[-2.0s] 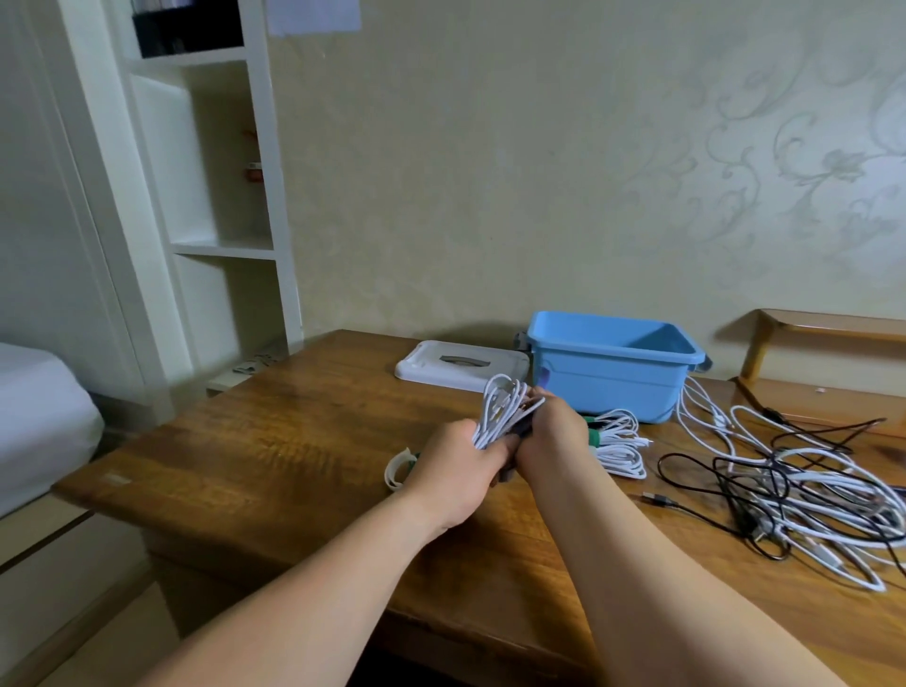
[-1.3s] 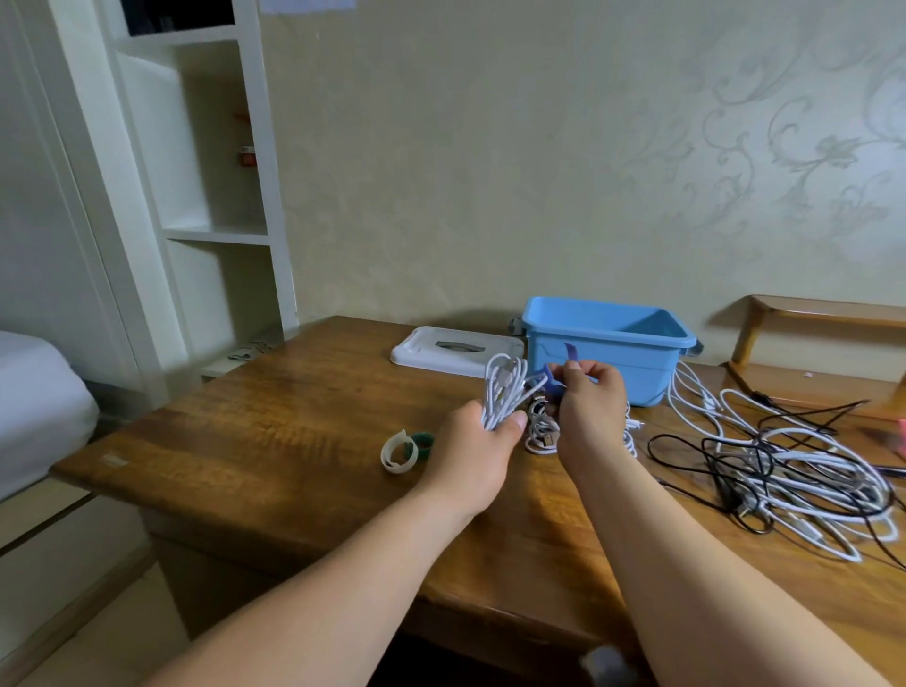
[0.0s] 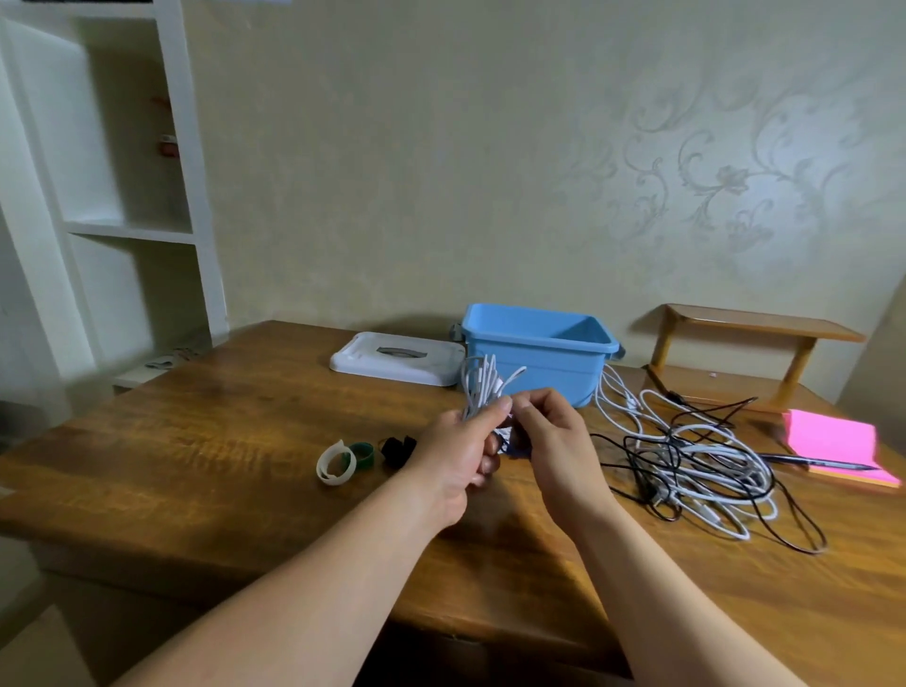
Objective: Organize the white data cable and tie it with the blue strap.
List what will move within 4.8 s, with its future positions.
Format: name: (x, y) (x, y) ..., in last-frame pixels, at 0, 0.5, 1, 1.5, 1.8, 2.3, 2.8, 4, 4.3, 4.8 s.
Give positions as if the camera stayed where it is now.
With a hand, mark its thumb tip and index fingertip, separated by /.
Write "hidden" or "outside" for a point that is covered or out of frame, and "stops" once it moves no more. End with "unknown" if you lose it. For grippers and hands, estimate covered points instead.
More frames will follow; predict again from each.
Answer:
white data cable: (483, 392) (492, 414) (530, 421) (529, 428) (517, 429) (517, 426) (529, 436) (534, 419) (521, 428) (534, 433)
blue strap: (515, 431) (538, 442) (510, 432) (514, 444) (506, 442) (504, 438) (518, 440) (518, 434) (518, 432) (532, 427)
left hand: (508, 400)/(509, 421) (508, 434)/(513, 438) (525, 447)/(539, 457) (503, 428)/(530, 461) (492, 428)/(518, 438) (492, 420)/(523, 417) (506, 423)/(518, 438) (514, 432)/(522, 450) (506, 423)/(521, 450) (529, 416)/(535, 449)
right hand: (518, 401)/(509, 412) (551, 442)/(551, 453) (511, 438)/(515, 464) (532, 447)/(517, 468) (520, 444)/(511, 477) (519, 445)/(511, 444) (529, 445)/(526, 460) (528, 442)/(524, 456) (528, 447)/(523, 455) (535, 441)/(523, 452)

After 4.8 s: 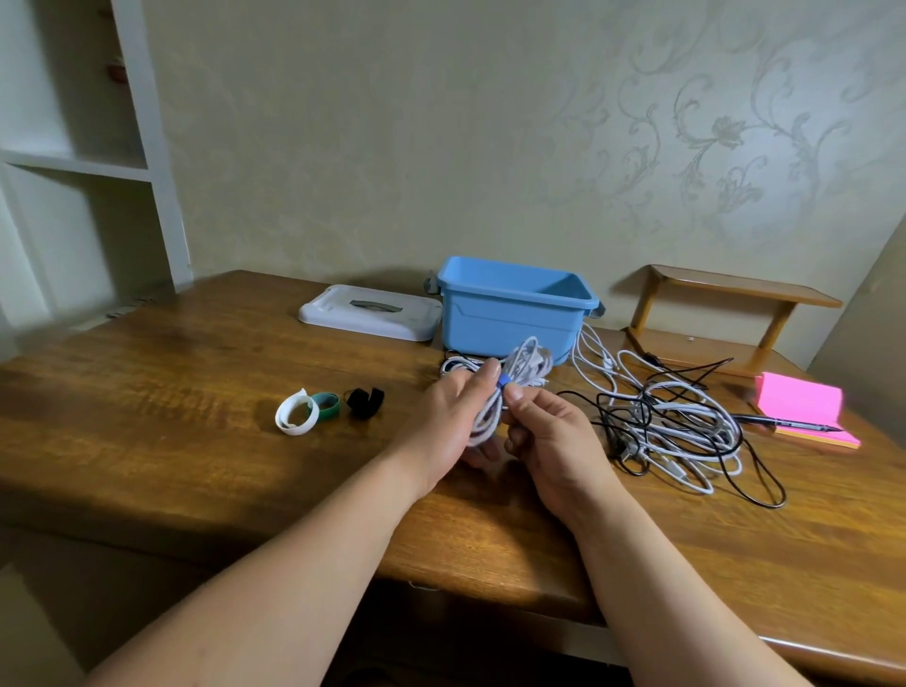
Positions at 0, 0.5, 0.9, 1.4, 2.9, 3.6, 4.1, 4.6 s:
white data cable: (505, 385) (499, 378) (509, 375) (517, 381) (484, 398) (468, 414) stops
blue strap: (504, 380) (490, 385) (500, 382) (506, 386) (478, 403) (485, 410) stops
left hand: (500, 366)/(506, 402) (472, 380)/(488, 400) (487, 383)/(490, 403) (496, 378)/(506, 400) (463, 396)/(480, 379) outside outside (423, 673)/(435, 675)
right hand: (506, 393)/(494, 405) (497, 398)/(486, 404) (507, 395)/(495, 405) (511, 382)/(522, 408) (498, 410)/(488, 391) outside unknown

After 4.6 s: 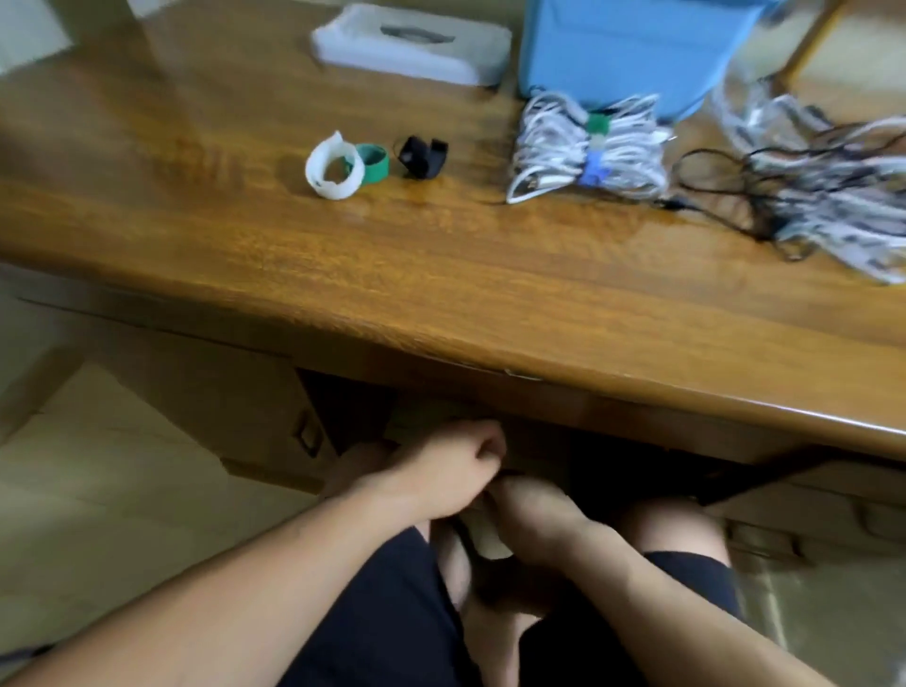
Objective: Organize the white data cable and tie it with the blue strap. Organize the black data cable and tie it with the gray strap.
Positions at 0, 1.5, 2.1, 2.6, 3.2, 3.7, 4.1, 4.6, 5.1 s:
gray strap: hidden (480, 93) (492, 134) stops
black data cable: (743, 191) (743, 191) (705, 165) (712, 142) (714, 112) (655, 134) (700, 142) (690, 151) (688, 160)
left hand: (493, 450)/(503, 452) (473, 107)/(466, 93) (699, 127)/(747, 51) (723, 32)/(700, 66) (783, 22)/(808, 37) (723, 53)/(742, 81) (735, 159)/(727, 116) (696, 72)/(703, 120) (690, 79)/(695, 127)
right hand: (487, 512)/(488, 511) (677, 63)/(653, 76) (774, 146)/(767, 152) (767, 110)/(763, 122) (804, 16)/(819, 19) (720, 162)/(698, 148) (857, 69)/(831, 85) (847, 54)/(859, 32) (786, 82)/(767, 107)

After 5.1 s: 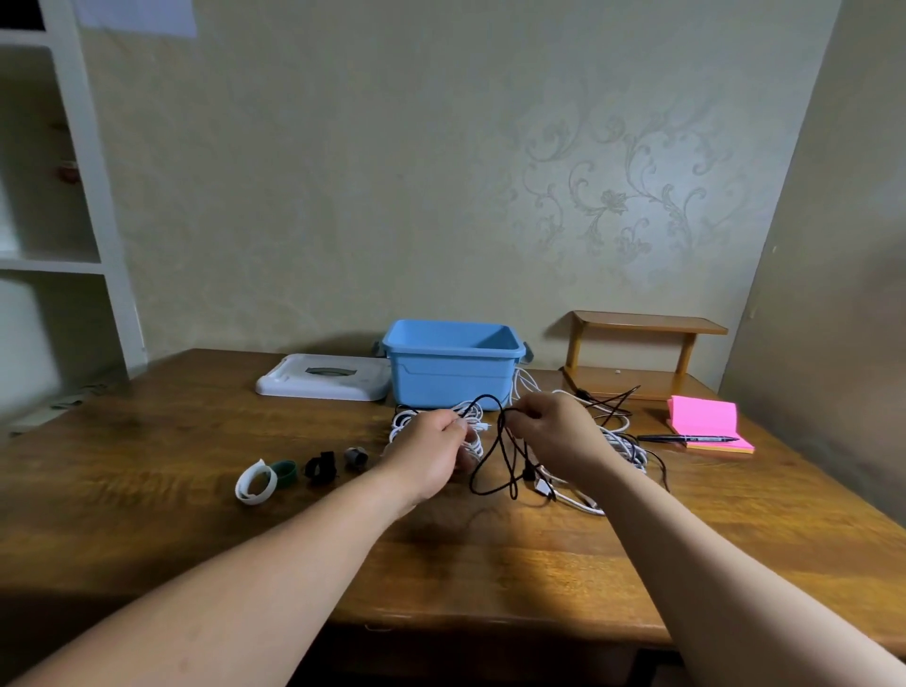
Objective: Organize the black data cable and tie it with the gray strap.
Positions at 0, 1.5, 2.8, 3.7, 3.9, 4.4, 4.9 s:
black data cable: (495, 442) (503, 497) (442, 439) (470, 446) (470, 461) (488, 430) (477, 403)
left hand: (462, 416)/(474, 437) (503, 479)/(473, 457) (408, 347)/(420, 372) (460, 438)/(453, 447) (449, 466)/(446, 469) (451, 427)/(430, 449) (473, 411)/(450, 438)
right hand: (509, 414)/(506, 424) (491, 456)/(484, 445) (513, 462)/(505, 461) (467, 457)/(471, 445) (473, 456)/(474, 446) (515, 445)/(521, 429) (504, 417)/(508, 437)

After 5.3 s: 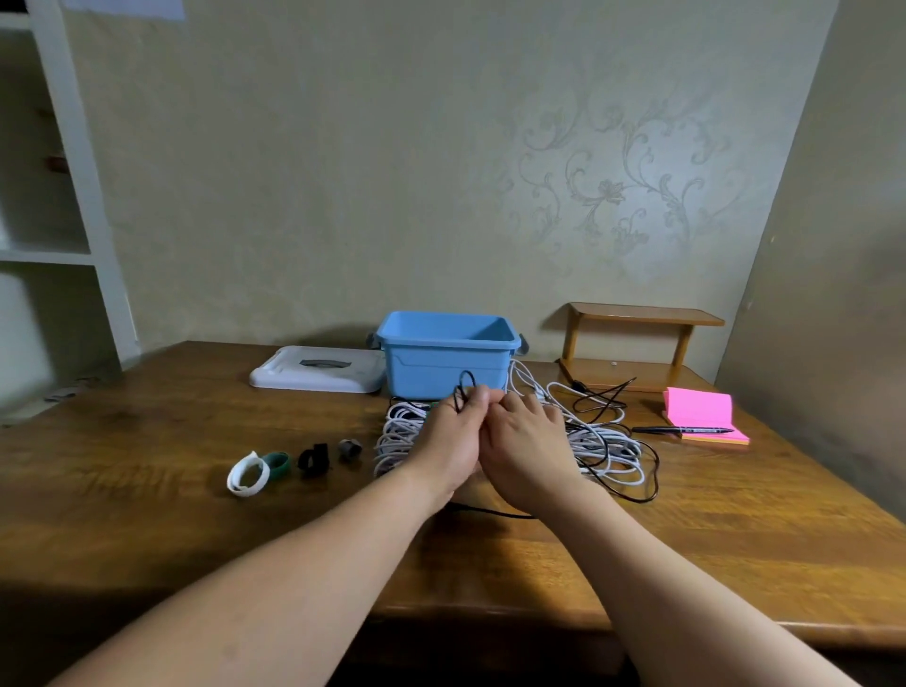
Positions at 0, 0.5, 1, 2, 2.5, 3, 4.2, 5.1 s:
black data cable: (464, 394) (419, 365) (465, 395) (496, 401) (398, 303) (487, 446) (434, 366) (495, 430)
left hand: (481, 385)/(508, 396) (426, 355)/(437, 382) (481, 400)/(466, 422) (522, 404)/(518, 395) (419, 303)/(415, 317) (514, 456)/(489, 471) (450, 356)/(460, 388) (493, 443)/(489, 455)
right hand: (481, 428)/(486, 412) (516, 425)/(518, 421) (519, 425)/(523, 428) (501, 431)/(500, 431) (526, 446)/(529, 425) (526, 414)/(524, 416) (495, 446)/(506, 461) (507, 441)/(503, 448)

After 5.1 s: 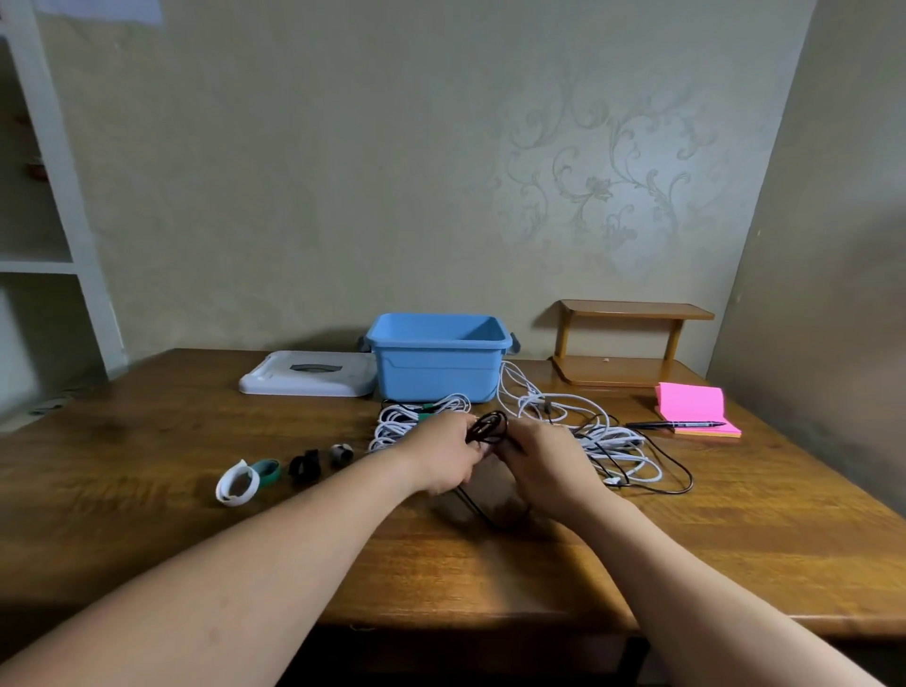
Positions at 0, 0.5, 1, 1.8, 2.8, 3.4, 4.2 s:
gray strap: (341, 455) (341, 455) (341, 455) (341, 455) (341, 455) (341, 455) (354, 409)
black data cable: (487, 431) (430, 391) (418, 361) (465, 376) (476, 389) (273, 368) (335, 380)
left hand: (485, 444)/(482, 456) (468, 393)/(447, 407) (441, 351)/(455, 373) (482, 380)/(477, 380) (480, 399)/(476, 407) (290, 365)/(280, 407) (349, 387)/(353, 401)
right hand: (500, 442)/(496, 449) (498, 414)/(501, 427) (465, 412)/(470, 416) (491, 371)/(473, 370) (476, 359)/(492, 382) (341, 436)/(336, 432) (351, 414)/(363, 396)

